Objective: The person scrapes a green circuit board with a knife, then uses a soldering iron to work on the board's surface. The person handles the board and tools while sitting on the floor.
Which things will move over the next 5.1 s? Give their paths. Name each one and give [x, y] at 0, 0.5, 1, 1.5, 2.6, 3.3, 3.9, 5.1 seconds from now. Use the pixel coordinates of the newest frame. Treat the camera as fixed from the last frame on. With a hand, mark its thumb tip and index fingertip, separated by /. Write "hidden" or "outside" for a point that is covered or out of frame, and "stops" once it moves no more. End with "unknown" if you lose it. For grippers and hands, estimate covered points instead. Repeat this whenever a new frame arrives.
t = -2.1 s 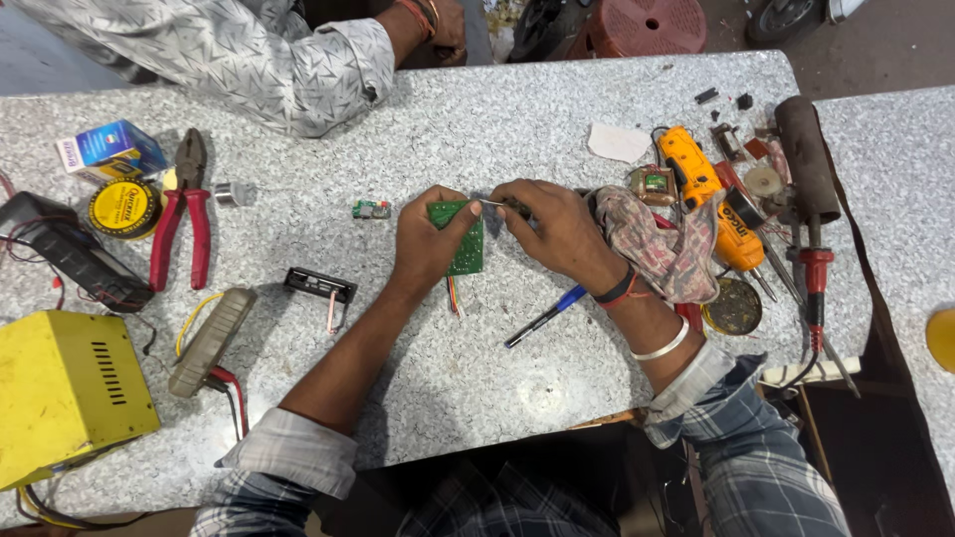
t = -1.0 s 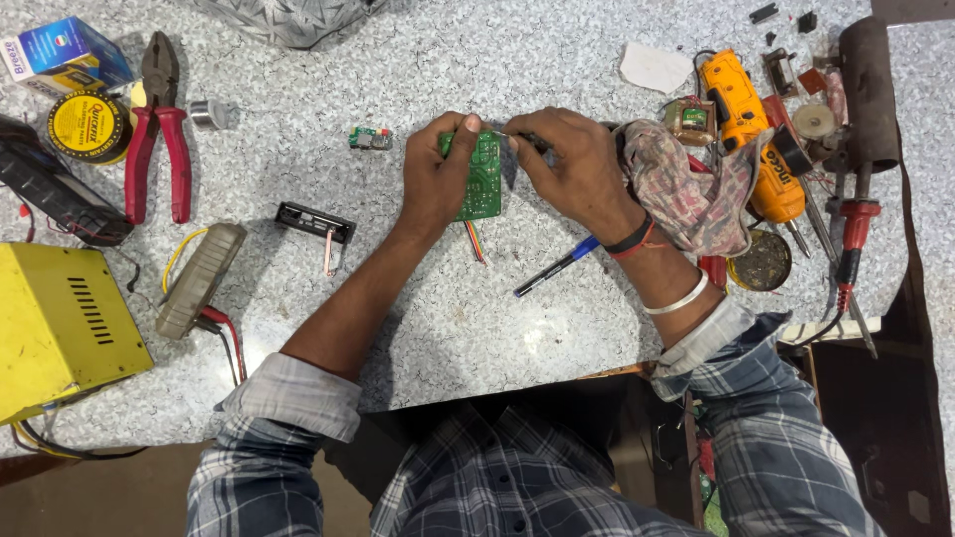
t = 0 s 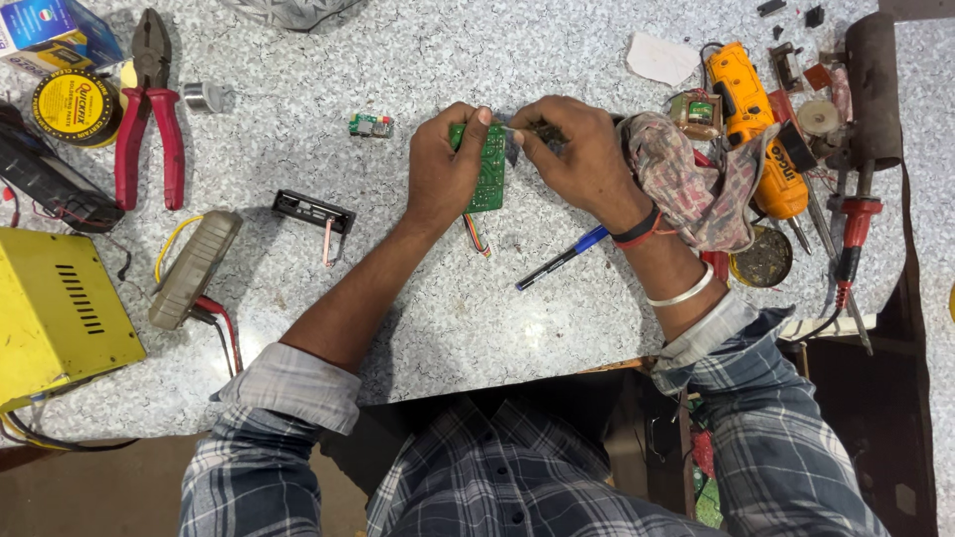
green circuit board: [482, 169] [482, 169] [481, 167] [482, 168] [505, 128] [506, 112] [500, 157] [502, 155]
small metal knife: [540, 133] [541, 133] [542, 137] [541, 137] [569, 130] [566, 144] [584, 120] [552, 132]
left hand: [486, 113]/[492, 138] [488, 112]/[492, 137] [488, 112]/[488, 138] [490, 110]/[481, 141] [502, 139]/[510, 110] [500, 140]/[509, 130] [504, 131]/[503, 121] [519, 146]/[513, 122]
right hand: [515, 135]/[516, 124] [519, 138]/[521, 125] [514, 140]/[516, 128] [515, 134]/[516, 124] [528, 133]/[532, 104] [518, 149]/[528, 133] [538, 104]/[552, 77] [523, 123]/[518, 110]

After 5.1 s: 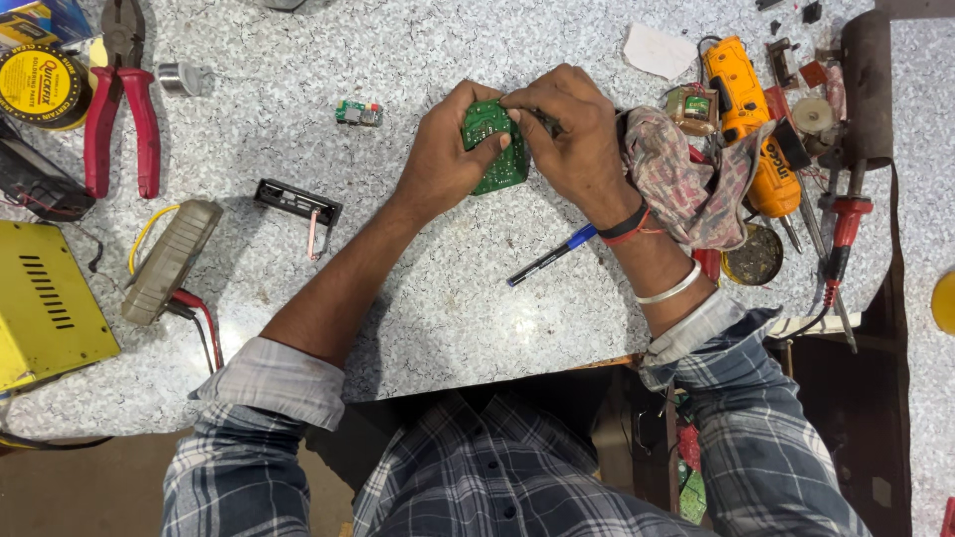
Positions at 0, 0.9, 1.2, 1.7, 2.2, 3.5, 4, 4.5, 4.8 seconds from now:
small metal knife: [546, 124] [540, 120] [542, 119] [541, 119] [534, 124] [529, 130] [536, 130] [531, 138] [561, 108]
right hand: [516, 114]/[511, 100] [515, 114]/[510, 100] [515, 111]/[512, 99] [513, 112]/[511, 99] [511, 116]/[508, 102] [506, 122]/[504, 110] [514, 122]/[501, 108] [512, 130]/[502, 118] [525, 105]/[530, 78]

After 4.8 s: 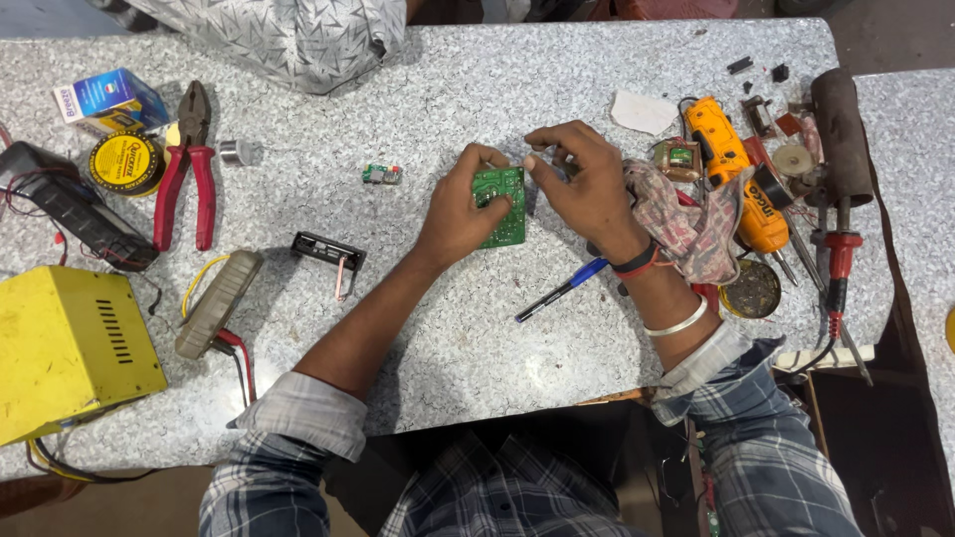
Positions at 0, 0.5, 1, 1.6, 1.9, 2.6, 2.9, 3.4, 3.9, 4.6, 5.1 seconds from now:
green circuit board: [498, 207] [506, 165] [522, 142] [494, 148] [463, 143] [455, 148] [476, 148] [498, 151] [459, 166] [447, 166] [448, 167]
small metal knife: [561, 164] [574, 168] [570, 199] hidden hidden hidden hidden hidden hidden hidden hidden
left hand: [505, 199]/[501, 162] [514, 189]/[502, 142] [517, 193]/[510, 187] [459, 176]/[455, 191] [430, 173]/[422, 189] [415, 167]/[410, 166] [458, 170]/[433, 141] [481, 168]/[463, 128] [441, 183]/[427, 149] [424, 184]/[411, 148] [425, 183]/[412, 147]
right hand: [528, 163]/[531, 140] [548, 145]/[545, 145] [571, 124]/[564, 128] [541, 131]/[538, 132] [505, 118]/[502, 121] [497, 139]/[500, 142] [521, 155]/[528, 149] [535, 152]/[537, 137] [492, 167]/[499, 143] [479, 169]/[489, 140] [480, 172]/[489, 142]

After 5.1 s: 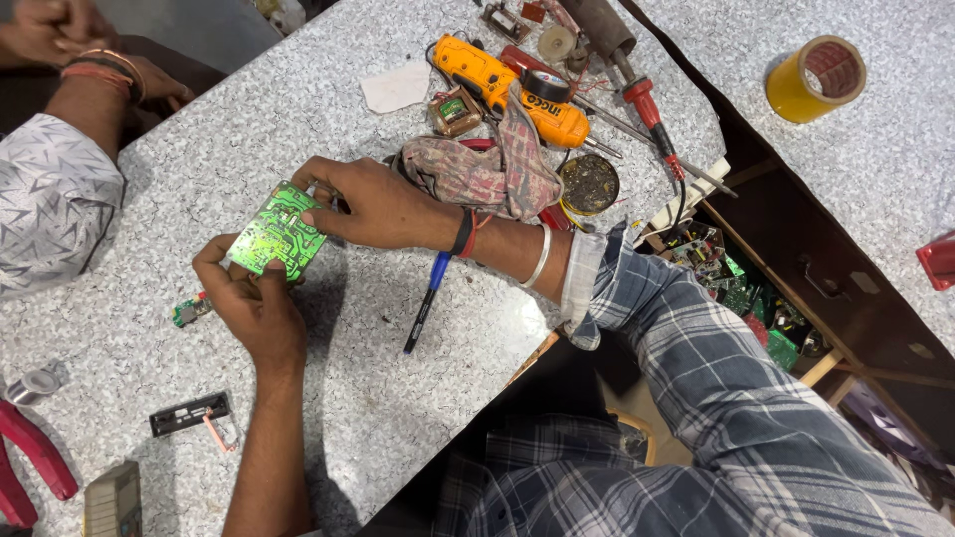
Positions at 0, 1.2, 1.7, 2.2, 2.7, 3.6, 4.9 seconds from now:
green circuit board: [279, 234] [240, 244] [241, 244] [251, 243] [318, 185] [355, 193] [349, 247]
small metal knife: hidden hidden hidden hidden hidden [378, 171] [380, 227]
left hand: [273, 261]/[234, 239] [238, 280]/[203, 255] [237, 284]/[204, 258] [245, 267]/[208, 250] [307, 193]/[266, 164] [347, 199]/[314, 182] [56, 467]/[39, 421]
right hand: [309, 221]/[299, 187] [272, 231]/[261, 193] [272, 232]/[261, 194] [277, 229]/[267, 190] [327, 173]/[316, 141] [341, 198]/[335, 163] [295, 199]/[322, 174]

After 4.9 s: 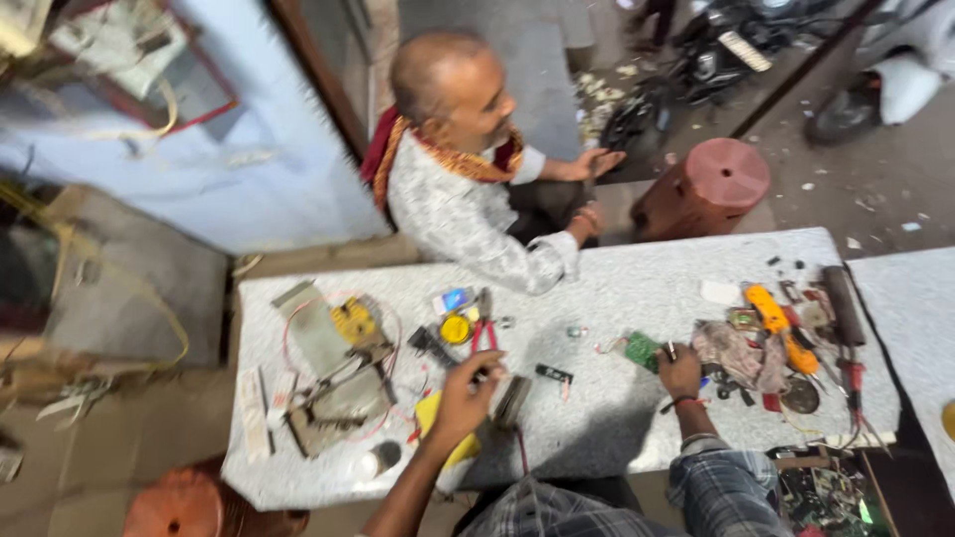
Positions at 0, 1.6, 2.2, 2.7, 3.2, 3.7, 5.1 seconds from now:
green circuit board: [643, 351] hidden hidden [639, 368] [639, 368] [639, 368] [603, 380]
small black object: hidden hidden hidden outside [487, 381] [655, 456] outside

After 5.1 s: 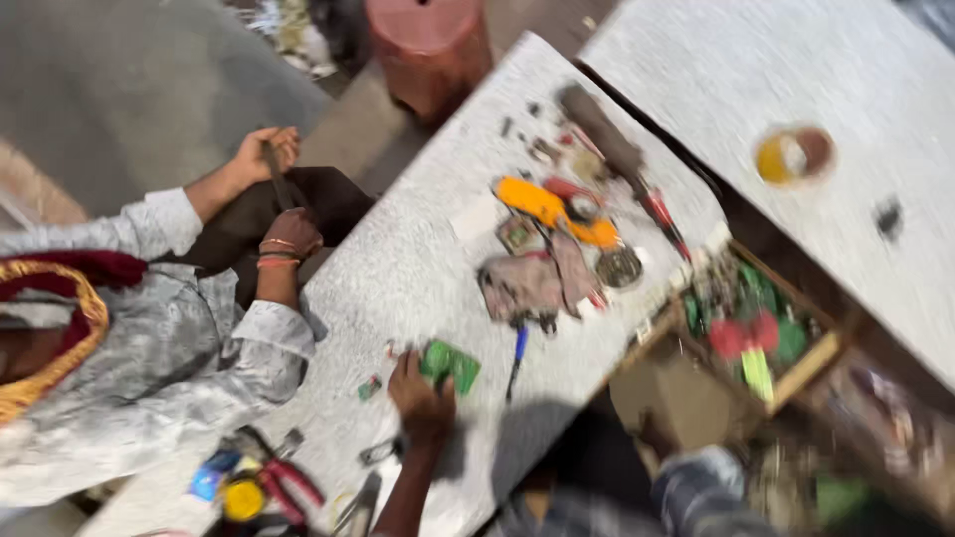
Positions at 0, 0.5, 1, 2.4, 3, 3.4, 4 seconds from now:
green circuit board: [449, 367] [451, 401] [467, 380] [450, 348] [472, 358] [480, 363] [486, 361]
small metal knife: hidden hidden hidden [655, 361] [516, 294] [528, 287] [538, 303]
left hand: [455, 363]/[409, 337] [454, 411]/[413, 393] [468, 396]/[420, 376] [471, 332]/[419, 326] [485, 349]/[446, 346] [495, 363]/[454, 351] [505, 361]/[452, 350]
right hand: [613, 396]/[626, 396] [627, 402]/[635, 402] [621, 377]/[628, 372] [631, 340]/[624, 326] [494, 297]/[488, 293] [514, 293]/[505, 284] [543, 277]/[520, 269]

